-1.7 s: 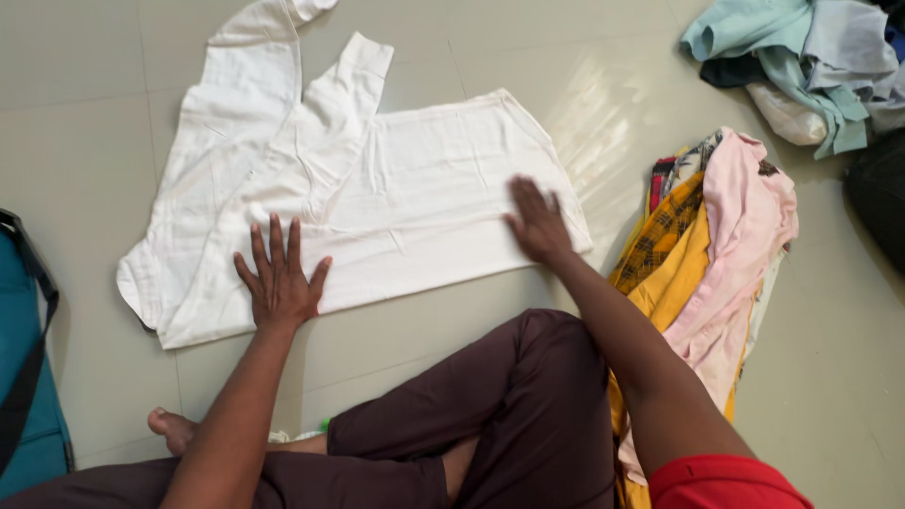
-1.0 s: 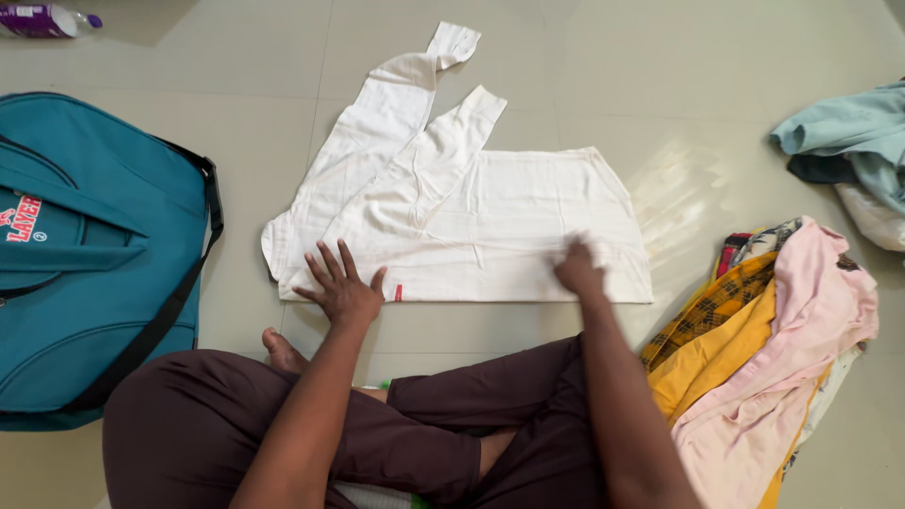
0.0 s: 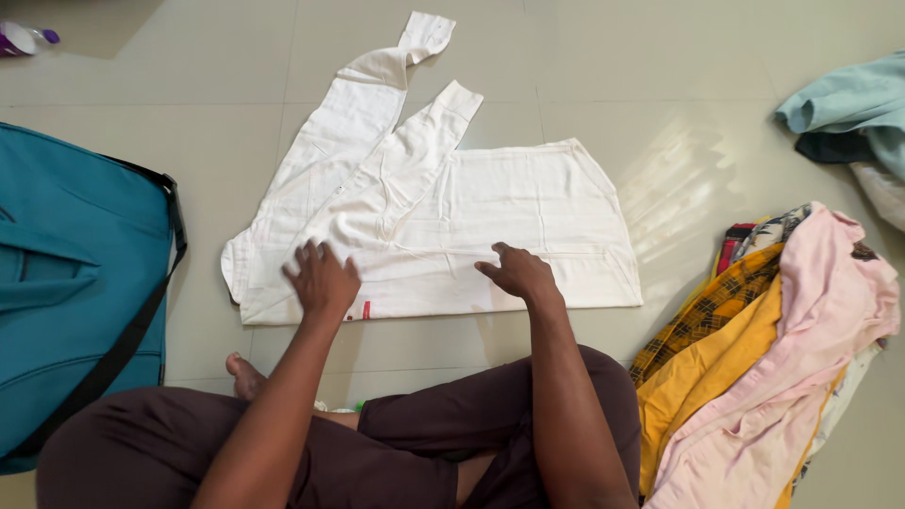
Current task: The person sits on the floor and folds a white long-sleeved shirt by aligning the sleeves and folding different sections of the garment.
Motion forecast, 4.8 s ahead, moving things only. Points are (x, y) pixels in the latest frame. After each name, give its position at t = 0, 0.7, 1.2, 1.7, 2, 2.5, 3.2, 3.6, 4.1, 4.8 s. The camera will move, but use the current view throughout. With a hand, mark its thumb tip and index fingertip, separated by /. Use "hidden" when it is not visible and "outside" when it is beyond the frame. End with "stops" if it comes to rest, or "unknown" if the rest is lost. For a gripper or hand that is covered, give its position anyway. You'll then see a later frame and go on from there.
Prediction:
left hand: (352, 263)/(322, 247) (403, 170)/(381, 154) (420, 314)/(438, 284) (328, 286)/(335, 257) (315, 278)/(323, 247) (311, 271)/(317, 258) (319, 316)/(328, 308) (350, 303)/(342, 290) (405, 244)/(399, 240) (396, 228)/(391, 227)
right hand: (479, 267)/(500, 252) (473, 259)/(486, 241) (488, 257)/(497, 242) (415, 301)/(435, 272) (438, 291)/(437, 269) (563, 238)/(576, 181) (608, 252)/(606, 243) (600, 266)/(606, 253) (609, 264)/(613, 260) (604, 262)/(612, 259)

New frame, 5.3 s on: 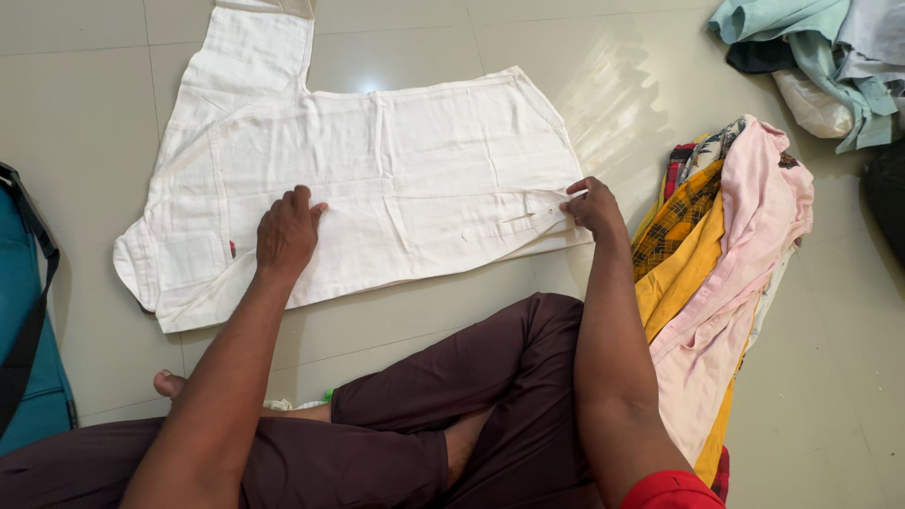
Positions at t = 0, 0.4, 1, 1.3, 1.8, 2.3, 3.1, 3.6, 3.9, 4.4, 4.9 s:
white long-sleeved shirt: (353, 195) (353, 187) (340, 215) stops
left hand: (326, 207)/(306, 199) (372, 210)/(363, 201) (320, 238)/(288, 206) (275, 237)/(234, 207) (222, 237)/(172, 217) (341, 232)/(310, 194) (345, 239)/(314, 199) (337, 263)/(308, 220) (338, 273)/(302, 231) (350, 268)/(318, 226) (379, 247)/(351, 203)
right hand: (561, 208)/(569, 195) (527, 186)/(535, 167) (465, 204)/(473, 168) (459, 200)/(468, 165) (428, 207)/(433, 168) (414, 215)/(417, 175) (484, 184)/(503, 157) (471, 225)/(490, 186) (469, 237)/(488, 198) (474, 202)/(488, 185) (482, 133)/(480, 106)

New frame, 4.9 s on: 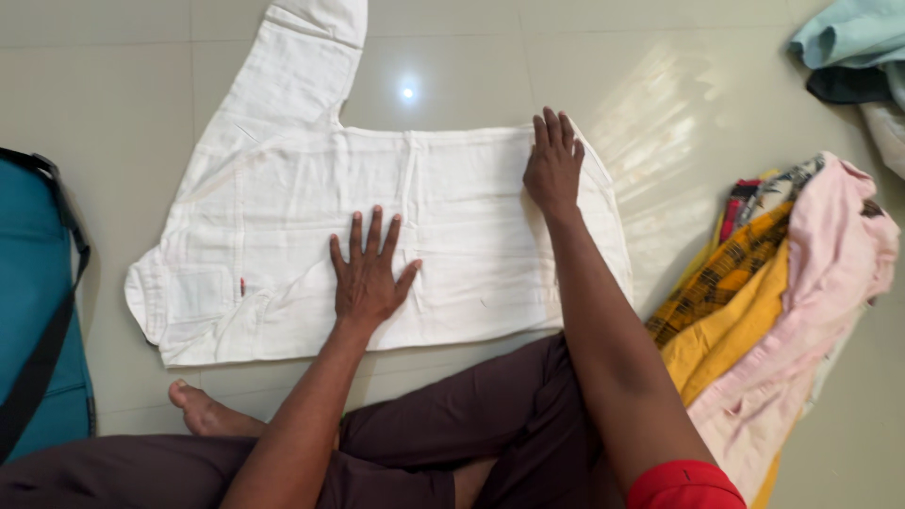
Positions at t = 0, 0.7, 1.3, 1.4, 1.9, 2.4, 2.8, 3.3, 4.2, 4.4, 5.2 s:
white long-sleeved shirt: (379, 238) (376, 239) (372, 234) (367, 236) (379, 297) (385, 293) (381, 291) (390, 296) (380, 291) stops
left hand: (418, 264)/(395, 217) (282, 162)/(257, 152) (223, 112)/(212, 115) (208, 115)/(203, 115) (199, 267)/(195, 269) (212, 283)/(204, 274) (184, 243)/(186, 234) (205, 235)/(187, 228) (197, 247)/(186, 214) (199, 259)/(183, 206) (221, 286)/(202, 222)
right hand: (535, 151)/(536, 123) (562, 159)/(553, 144) (567, 148)/(561, 136) (574, 156)/(573, 148) (593, 255)/(591, 247) (610, 284)/(599, 272) (608, 219)/(623, 225) (606, 227)/(621, 231) (602, 216)/(621, 201) (596, 238)/(634, 193) (599, 251)/(626, 206)

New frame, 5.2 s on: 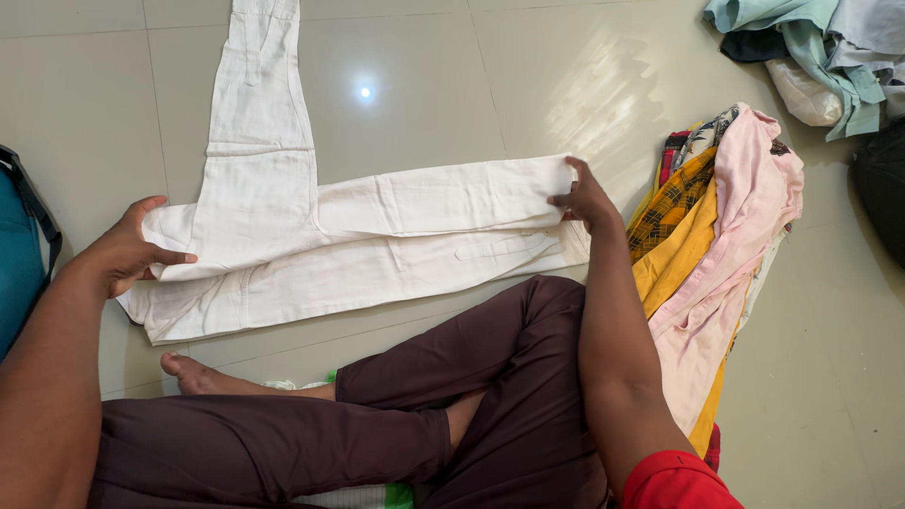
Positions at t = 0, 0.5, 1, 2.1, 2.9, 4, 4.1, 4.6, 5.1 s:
left hand: (191, 264)/(161, 204) (280, 234)/(258, 195) (296, 250)/(273, 204) (298, 244)/(276, 199) (301, 235)/(276, 189) (156, 196)/(124, 171) (164, 191)/(133, 166) (233, 142)/(191, 123) (292, 126)/(289, 100)
right hand: (551, 200)/(570, 158) (404, 193)/(408, 159) (474, 157)/(494, 121) (519, 162)/(548, 135) (403, 200)/(407, 156) (344, 223)/(333, 184) (345, 223)/(333, 185) (347, 221)/(336, 182) (374, 175)/(360, 162)

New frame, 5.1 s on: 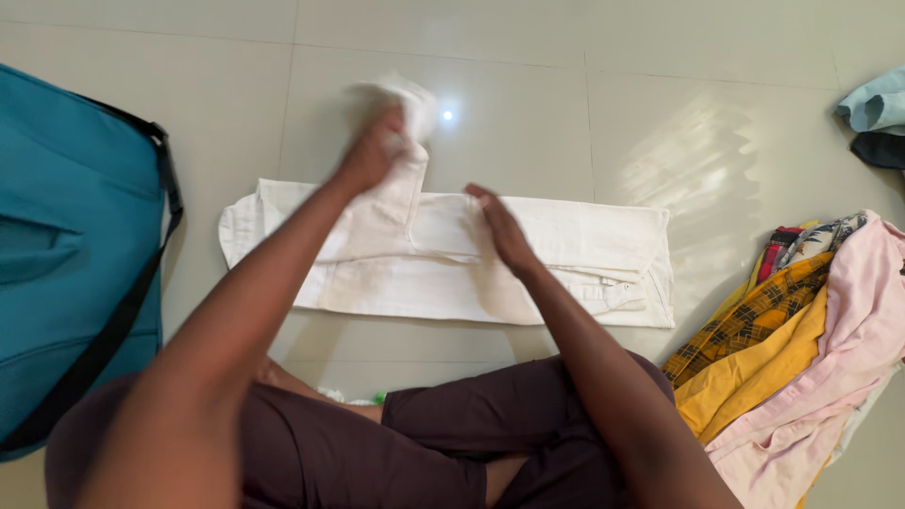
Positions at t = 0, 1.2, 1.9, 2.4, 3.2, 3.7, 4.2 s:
left hand: (409, 150)/(412, 127) (280, 191)/(263, 197) (274, 190)/(268, 189) (274, 191)/(269, 191) (268, 191)/(269, 184) (275, 182)/(267, 156) (355, 203)/(336, 166)
right hand: (477, 208)/(462, 192) (671, 211)/(672, 220) (644, 205)/(659, 209) (656, 195)/(666, 199) (654, 199)/(671, 189) (628, 184)/(642, 168) (453, 229)/(453, 191)

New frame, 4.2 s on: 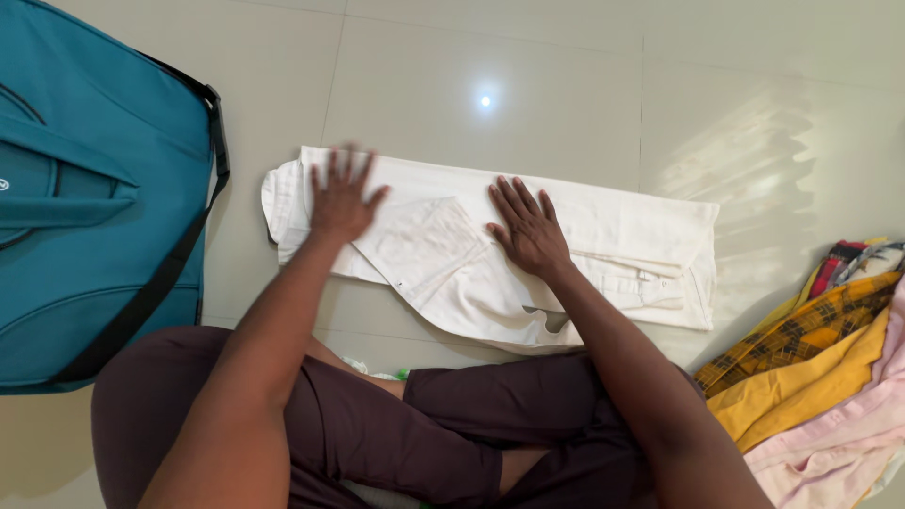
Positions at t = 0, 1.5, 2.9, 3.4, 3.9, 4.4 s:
white long-sleeved shirt: (488, 243) (488, 243) (464, 243) (469, 243) (482, 240) (467, 238)
left hand: (392, 191)/(375, 152) (413, 205)/(390, 165) (321, 205)/(330, 198) (337, 168)/(328, 167) (311, 161)/(317, 160) (442, 243)/(430, 244)
right hand: (488, 225)/(492, 187) (678, 198)/(715, 184) (624, 221)/(627, 220) (657, 267)/(659, 240) (691, 218)/(718, 194) (684, 207)/(679, 197)

